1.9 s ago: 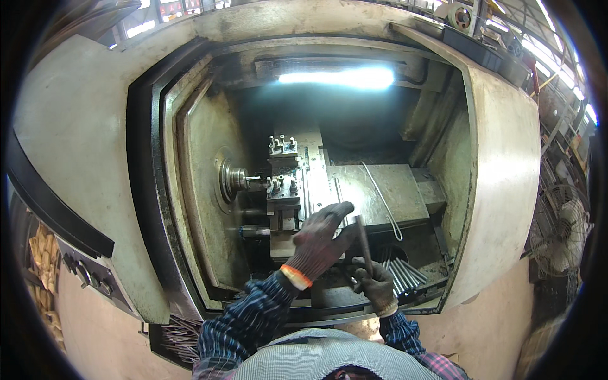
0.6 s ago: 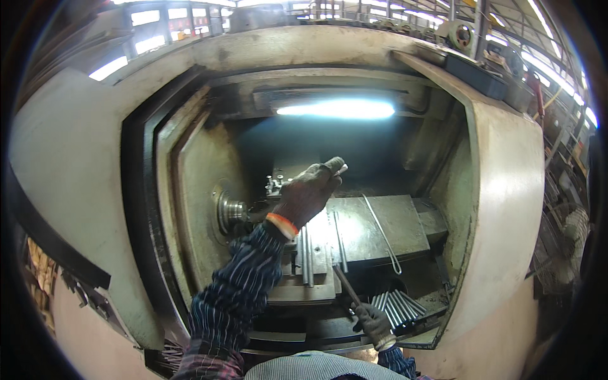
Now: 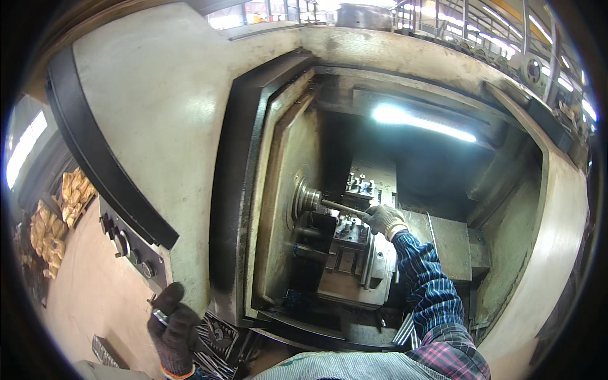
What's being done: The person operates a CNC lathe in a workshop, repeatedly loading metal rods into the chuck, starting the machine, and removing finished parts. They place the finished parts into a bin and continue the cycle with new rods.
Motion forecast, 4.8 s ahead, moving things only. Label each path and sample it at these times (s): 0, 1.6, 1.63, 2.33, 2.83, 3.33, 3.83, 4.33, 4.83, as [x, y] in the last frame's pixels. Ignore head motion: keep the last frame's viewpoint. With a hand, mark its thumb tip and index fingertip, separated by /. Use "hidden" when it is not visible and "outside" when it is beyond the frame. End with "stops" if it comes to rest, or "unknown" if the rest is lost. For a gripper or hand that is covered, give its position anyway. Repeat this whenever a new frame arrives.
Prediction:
dark unmachined metal rod: [346, 209] [327, 199] [327, 201] hidden hidden hidden hidden hidden hidden
metal rod with shiny machined end: [160, 316] [170, 265] [173, 269] [182, 265] [193, 369] outside hidden hidden hidden
left hand: [175, 310]/[173, 288] [156, 267]/[140, 253] [159, 272]/[143, 257] [185, 282]/[165, 266] outside/[183, 370] outside unknown
right hand: [360, 215]/[368, 218] [322, 221]/[322, 192] [321, 221]/[321, 192] [317, 214]/[319, 184] [311, 208]/[308, 188] [233, 368]/[211, 339] unknown

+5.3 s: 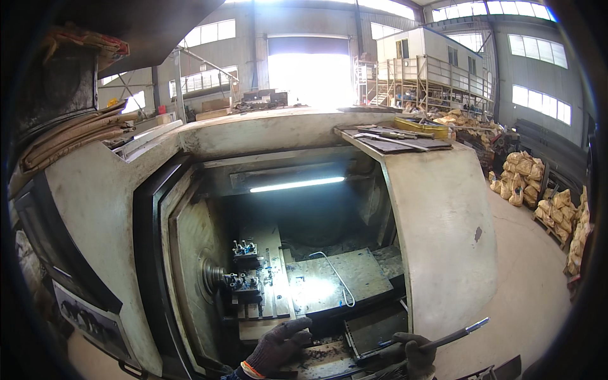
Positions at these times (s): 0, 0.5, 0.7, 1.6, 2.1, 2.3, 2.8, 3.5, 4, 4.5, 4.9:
metal rod with shiny machined end: [429, 346] [426, 347] [426, 345] [424, 346] [426, 344] [426, 344] [427, 343] [430, 334] [425, 335] [423, 336] [430, 337]
metal rod with shiny machined end: [228, 276] [228, 276] [228, 276] [228, 276] [228, 276] [228, 276] [228, 276] [228, 276] [228, 276] [243, 270] [258, 263]
left hand: [307, 338]/[308, 325] [287, 331]/[289, 319] [287, 330]/[290, 318] [299, 356]/[301, 345] [302, 357]/[304, 346] [304, 357]/[304, 349] [305, 359]/[308, 351] [309, 359]/[312, 349] [303, 355]/[311, 343] [239, 260]/[232, 252] [244, 280]/[241, 277]

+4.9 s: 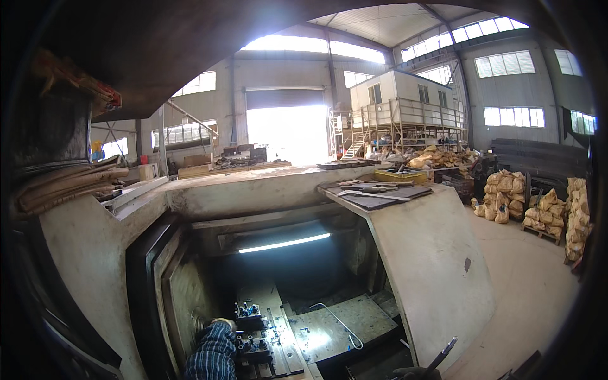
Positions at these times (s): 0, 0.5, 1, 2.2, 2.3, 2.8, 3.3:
metal rod with shiny machined end: [434, 364] [345, 353] [247, 327] [208, 330] hidden hidden hidden
metal rod with shiny machined end: [247, 322] [272, 310] hidden hidden hidden hidden hidden
left hand: [231, 336]/[228, 333] [277, 321]/[271, 307] unknown
right hand: [404, 375]/[395, 372] [350, 371]/[344, 363] [266, 330]/[274, 325] [208, 337]/[208, 325] [207, 339]/[203, 325] [211, 340]/[204, 323] [205, 344]/[198, 321]

